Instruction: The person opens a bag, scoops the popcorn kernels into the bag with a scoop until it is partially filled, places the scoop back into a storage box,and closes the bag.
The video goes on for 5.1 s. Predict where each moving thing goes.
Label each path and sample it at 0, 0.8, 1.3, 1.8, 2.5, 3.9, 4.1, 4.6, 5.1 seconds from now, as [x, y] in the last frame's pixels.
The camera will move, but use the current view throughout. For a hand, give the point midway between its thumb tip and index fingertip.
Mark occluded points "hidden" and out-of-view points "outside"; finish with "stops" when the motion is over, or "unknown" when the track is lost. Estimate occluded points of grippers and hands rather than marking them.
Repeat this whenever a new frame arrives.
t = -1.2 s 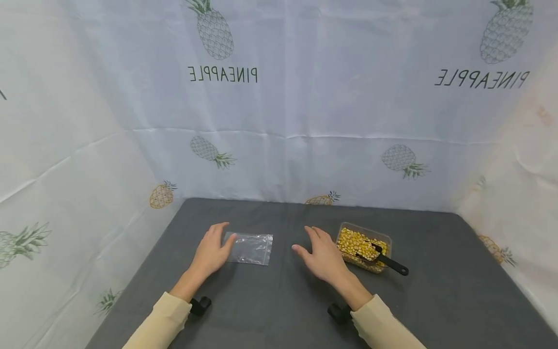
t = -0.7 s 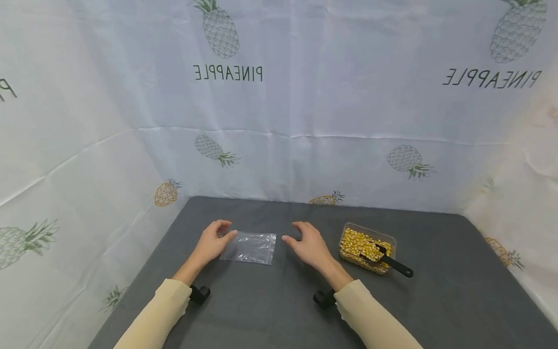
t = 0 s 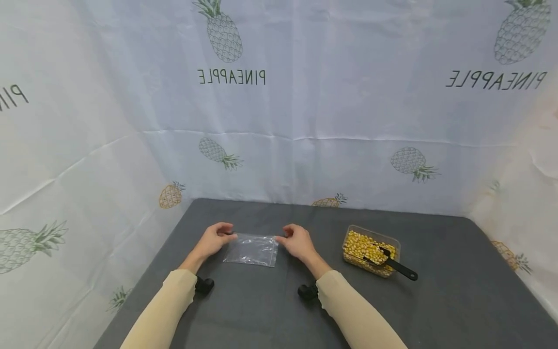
clear plastic zip bag: [253, 249] [253, 255] [253, 256] [257, 254] [260, 251] [284, 248] [290, 246] [301, 239] [311, 236]
left hand: [232, 234] [234, 242] [233, 243] [234, 239] [237, 232] [260, 226] [263, 226] [281, 232] [307, 237]
right hand: [279, 236] [274, 245] [275, 245] [279, 239] [285, 234] [307, 246] [313, 245] [320, 240] [322, 237]

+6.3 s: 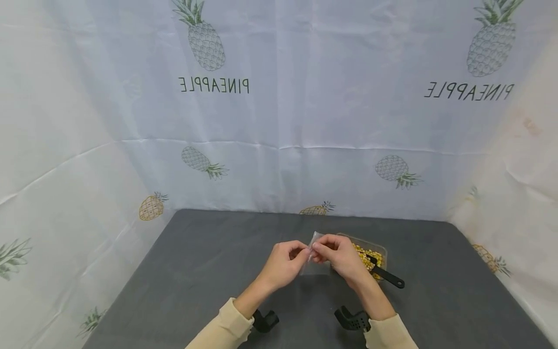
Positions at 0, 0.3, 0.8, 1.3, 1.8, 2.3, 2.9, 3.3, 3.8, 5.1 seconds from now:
left hand: [312, 256] [309, 261] [310, 257] [311, 252] [309, 249] [301, 250] [309, 254] [318, 244] [326, 253] [323, 259]
right hand: [312, 250] [312, 252] [315, 254] [319, 249] [320, 248] [327, 247] [329, 249] [330, 248] [326, 251] [330, 259]

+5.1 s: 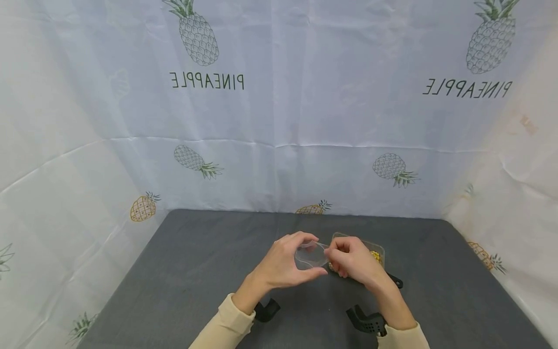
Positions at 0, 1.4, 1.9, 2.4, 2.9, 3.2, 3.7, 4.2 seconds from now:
black plastic scoop: [392, 278] [392, 278] [392, 278] [392, 278] [364, 267] [365, 266] [366, 263] [368, 262]
right hand: [329, 260] [342, 266] [358, 272] [376, 272] [376, 275] [375, 274] [376, 271] [380, 270]

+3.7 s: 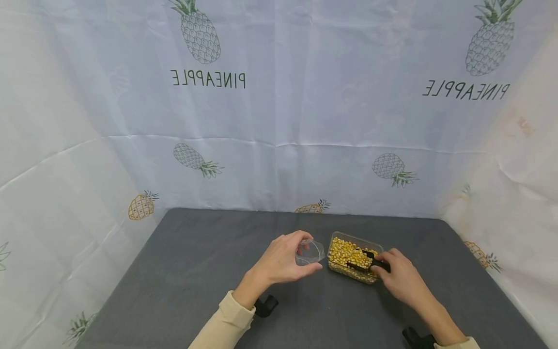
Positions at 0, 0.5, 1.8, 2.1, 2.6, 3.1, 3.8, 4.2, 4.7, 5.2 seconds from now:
black plastic scoop: [371, 262] [374, 261] [386, 261] [384, 260] [378, 258] [372, 258] [357, 254] [349, 257] [342, 258] [340, 258]
left hand: [317, 255] [317, 255] [317, 256] [318, 256] [317, 257] [317, 259] [317, 260] [318, 260] [320, 264] [320, 266]
right hand: [375, 270] [379, 269] [394, 269] [391, 269] [386, 265] [378, 265] [364, 261] [355, 262] [348, 265] [345, 264]

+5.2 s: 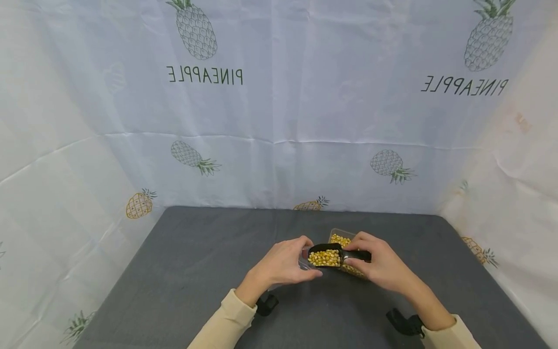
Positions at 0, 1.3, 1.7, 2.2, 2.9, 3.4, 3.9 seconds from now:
black plastic scoop: [338, 256] [331, 253] [331, 252] [338, 253] [361, 253] [373, 254] [381, 256]
right hand: [344, 261] [338, 259] [339, 259] [345, 259] [368, 259] [381, 259] [388, 261]

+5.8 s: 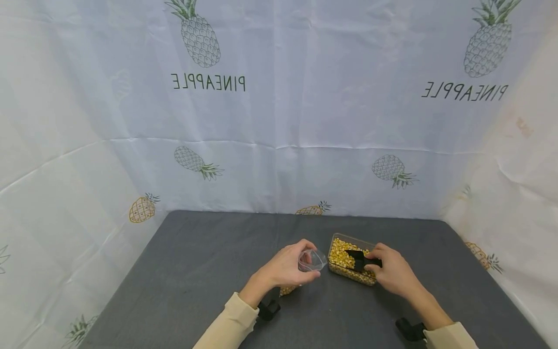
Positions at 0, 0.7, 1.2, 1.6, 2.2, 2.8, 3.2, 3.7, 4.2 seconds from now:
black plastic scoop: [363, 261] [368, 261] [379, 262] [381, 263] [373, 260] [365, 257] [359, 257] [350, 257] [343, 257]
right hand: [367, 268] [373, 268] [387, 270] [390, 271] [382, 266] [372, 263] [366, 263] [358, 263] [350, 263]

